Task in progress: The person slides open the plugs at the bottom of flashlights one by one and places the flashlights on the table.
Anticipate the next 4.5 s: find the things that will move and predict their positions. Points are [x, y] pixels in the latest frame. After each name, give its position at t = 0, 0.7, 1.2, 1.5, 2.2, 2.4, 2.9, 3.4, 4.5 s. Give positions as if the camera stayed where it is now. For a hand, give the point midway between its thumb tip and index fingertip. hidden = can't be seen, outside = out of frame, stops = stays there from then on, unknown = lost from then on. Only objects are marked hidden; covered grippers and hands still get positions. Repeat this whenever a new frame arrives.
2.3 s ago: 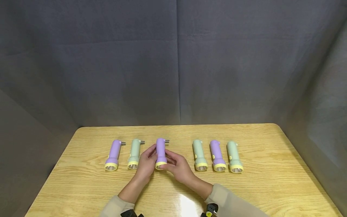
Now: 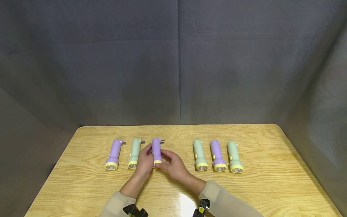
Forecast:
left hand: [155, 146] [154, 145] [156, 143] [158, 143] [166, 144] [170, 143] [182, 142] [190, 143] [194, 146]
right hand: [159, 153] [159, 154] [161, 153] [164, 155] [179, 157] [185, 156] [195, 150] [198, 152] [199, 155]

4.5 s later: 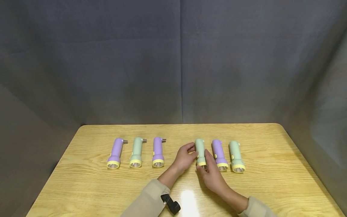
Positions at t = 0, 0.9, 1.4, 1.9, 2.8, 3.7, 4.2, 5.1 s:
green flashlight with yellow rim: [201, 154] [200, 154] [200, 154] [199, 153] [198, 149] [195, 149] stops
right hand: [201, 154] [200, 154] [199, 154] [199, 154] [198, 151] [199, 147] stops

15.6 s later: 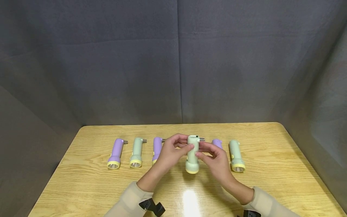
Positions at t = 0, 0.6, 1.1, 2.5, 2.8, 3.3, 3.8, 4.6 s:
green flashlight with yellow rim: [192, 154] [191, 152] [190, 151] [193, 148] [192, 148] [189, 147] [185, 150] [183, 151]
left hand: [191, 140] [189, 135] [188, 134] [188, 140] [187, 140] [185, 140] [181, 142] [179, 144]
right hand: [196, 147] [195, 154] [193, 157] [194, 151] [194, 150] [190, 150] [187, 151] [185, 153]

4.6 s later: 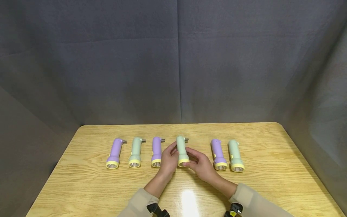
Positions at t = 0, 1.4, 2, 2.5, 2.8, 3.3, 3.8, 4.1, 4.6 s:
left hand: [179, 144] [178, 142] [178, 143] [178, 143] [175, 140] [183, 136] [194, 136] [201, 137] [207, 142]
right hand: [184, 152] [181, 151] [182, 152] [181, 152] [184, 153] [194, 152] [212, 150] [218, 151] [217, 153]

